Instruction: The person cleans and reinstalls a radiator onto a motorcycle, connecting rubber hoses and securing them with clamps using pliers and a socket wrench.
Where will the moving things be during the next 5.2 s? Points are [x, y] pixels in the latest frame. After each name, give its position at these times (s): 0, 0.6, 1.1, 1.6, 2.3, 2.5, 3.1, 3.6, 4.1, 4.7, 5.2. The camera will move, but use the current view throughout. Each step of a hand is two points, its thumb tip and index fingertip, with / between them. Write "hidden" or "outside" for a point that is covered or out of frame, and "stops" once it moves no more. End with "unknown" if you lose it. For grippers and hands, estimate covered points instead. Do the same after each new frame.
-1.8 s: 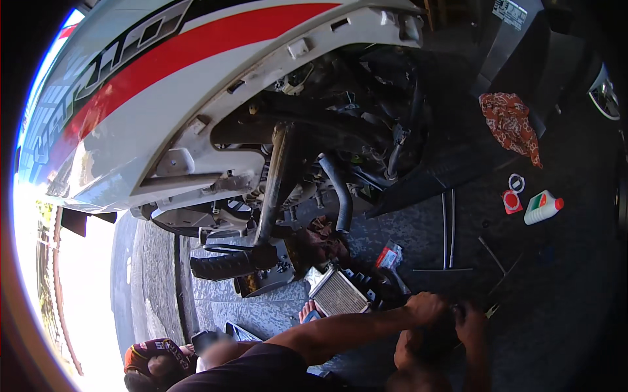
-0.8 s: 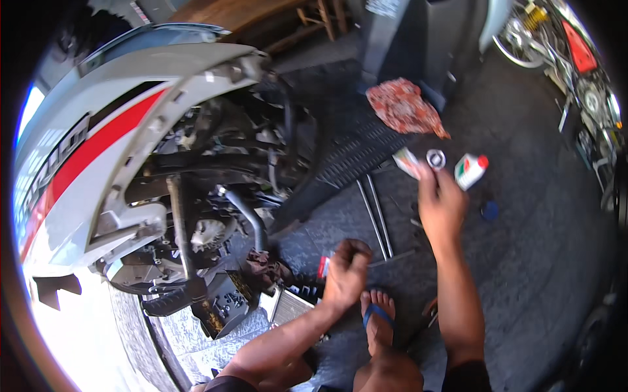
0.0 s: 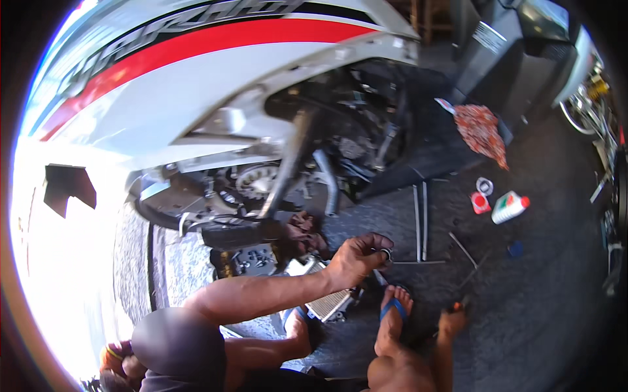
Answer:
orange-handled pliers: [455, 307] [373, 286] [380, 279] [427, 272] stops
metal spring hose clamp: [385, 256] [356, 249] [334, 244] [340, 241] hidden hidden hidden hidden hidden hidden hidden
bent gray rubber hose: [330, 179] [330, 179] [330, 179] [330, 179] [324, 164] [320, 164] hidden hidden hidden hidden hidden
left hand: [383, 255]/[388, 247] [332, 239]/[338, 225] [328, 247]/[329, 238] [331, 239]/[329, 231] [342, 170]/[330, 184] [330, 159]/[330, 188] [315, 166]/[335, 184] [344, 180]/[325, 175] [332, 150]/[325, 169] [329, 169]/[340, 178] [355, 191]/[348, 193]
right hand: [446, 310]/[464, 301] [388, 320]/[373, 291] [379, 309]/[378, 288] [368, 236]/[357, 235] [368, 204]/[364, 209] [361, 203]/[357, 200] [333, 173]/[331, 164] [378, 259]/[375, 261] [389, 272]/[383, 274] [423, 298]/[424, 293] [369, 184]/[367, 184]

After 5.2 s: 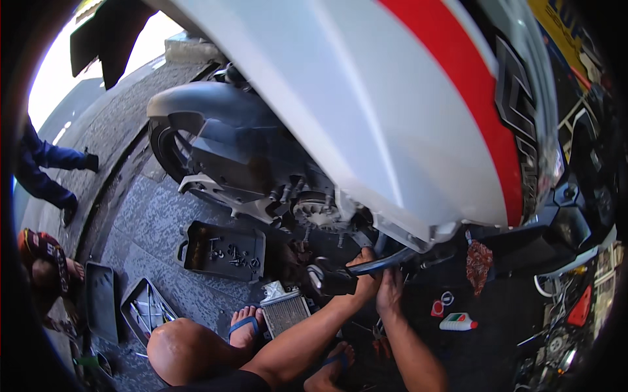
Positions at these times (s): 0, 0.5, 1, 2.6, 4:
left hand: [377, 262]/[369, 259] [374, 237]/[368, 240] [387, 230]/[390, 238] [406, 243]/[404, 254] [356, 250]/[363, 257]
right hand: [392, 264]/[385, 260] [405, 239]/[386, 239] [396, 233]/[387, 246] [395, 229]/[403, 237] [388, 364]/[391, 362]

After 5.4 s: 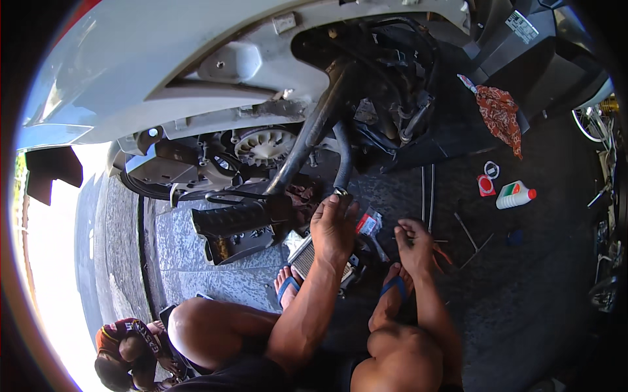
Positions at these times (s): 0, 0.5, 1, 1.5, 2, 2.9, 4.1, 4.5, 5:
orange-handled pliers: [440, 253] [440, 253] [440, 253] [430, 252] [418, 245] [359, 232] [361, 231] [356, 229] [358, 193]
metal spring hose clamp: [341, 192] [343, 192] [342, 194] [344, 193] [348, 193] [348, 192] [349, 190] [346, 185] [343, 153]
bent gray rubber hose: [344, 157] [348, 160] [346, 161] [345, 156] [347, 151] [346, 150] [345, 149] [344, 147] [339, 138]
left hand: [332, 198]/[335, 196] [337, 191]/[338, 191] [337, 192]/[342, 192] [339, 193]/[342, 192] [339, 193]/[343, 191] [342, 190]/[346, 189] [343, 187]/[347, 192] [338, 184]/[341, 188] [340, 160]/[342, 165]
right hand: [400, 229]/[403, 222] [360, 203]/[364, 193] [403, 224]/[407, 216] [429, 274]/[440, 257] [405, 264]/[406, 255] [347, 268]/[346, 244] [345, 256]/[348, 243] [342, 250]/[344, 248] [343, 213]/[350, 213]

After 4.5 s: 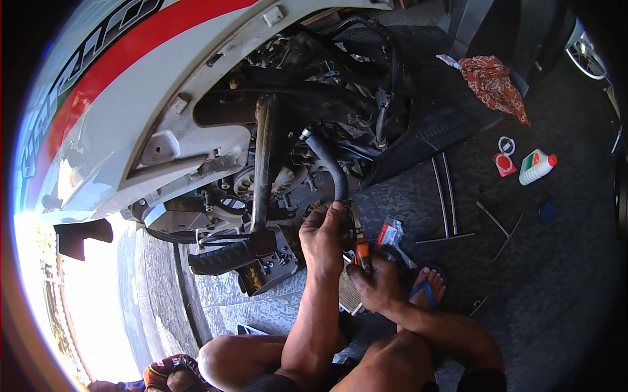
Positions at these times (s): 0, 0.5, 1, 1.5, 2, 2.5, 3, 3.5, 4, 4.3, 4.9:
orange-handled pliers: [361, 245] [354, 210] [344, 188] [341, 177] [340, 168] [342, 169] [374, 204] [337, 168] [339, 168] [341, 171] [399, 217]
metal spring hose clamp: [344, 203] [337, 172] [327, 153] [325, 145] hidden hidden hidden hidden hidden hidden hidden
bent gray rubber hose: [334, 167] [326, 159] [319, 152] [326, 160] [324, 162] [325, 162] [329, 161] [329, 168] [329, 172] [330, 171] [331, 180]
left hand: [335, 204]/[341, 207] [333, 181]/[338, 184] [318, 162]/[323, 160] [318, 162]/[311, 151] [312, 155]/[306, 146] [320, 163]/[306, 147] [331, 168]/[304, 149] [332, 169]/[305, 148] [329, 169]/[305, 148] [330, 170]/[306, 147] [326, 182]/[311, 168]
right hand: [353, 268]/[356, 265] [349, 231]/[357, 229] [356, 212]/[359, 201] [354, 204]/[359, 196] [351, 194]/[358, 186] [352, 199]/[359, 189] [377, 234]/[379, 207] [354, 206]/[354, 169] [356, 201]/[358, 175] [358, 203]/[358, 175] [406, 241]/[401, 224]

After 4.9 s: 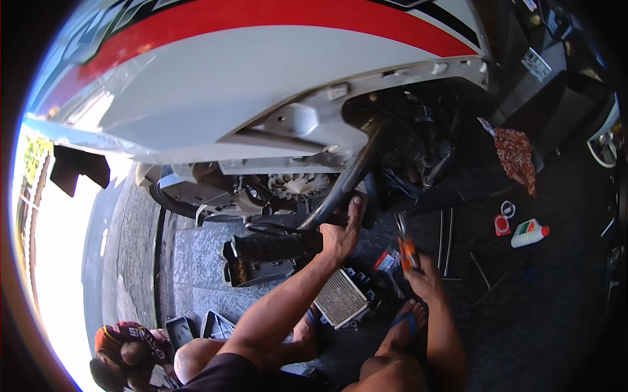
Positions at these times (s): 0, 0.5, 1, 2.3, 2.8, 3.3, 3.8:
orange-handled pliers: [407, 248] [443, 294] [445, 305] stops
curved black rubber hose: hidden hidden hidden hidden [385, 281] [397, 280] [412, 276]
left hand: [359, 200]/[346, 183] [333, 283]/[326, 282] [326, 308]/[321, 301] [294, 292]/[295, 295] [309, 282]/[300, 271] [315, 272]/[311, 269] [311, 283]/[314, 278]
right hand: [406, 271]/[405, 255] [441, 301]/[447, 294] [396, 269]/[398, 260] [422, 289]/[423, 285] [389, 289]/[394, 279] [397, 287]/[410, 276] [414, 283]/[419, 281]

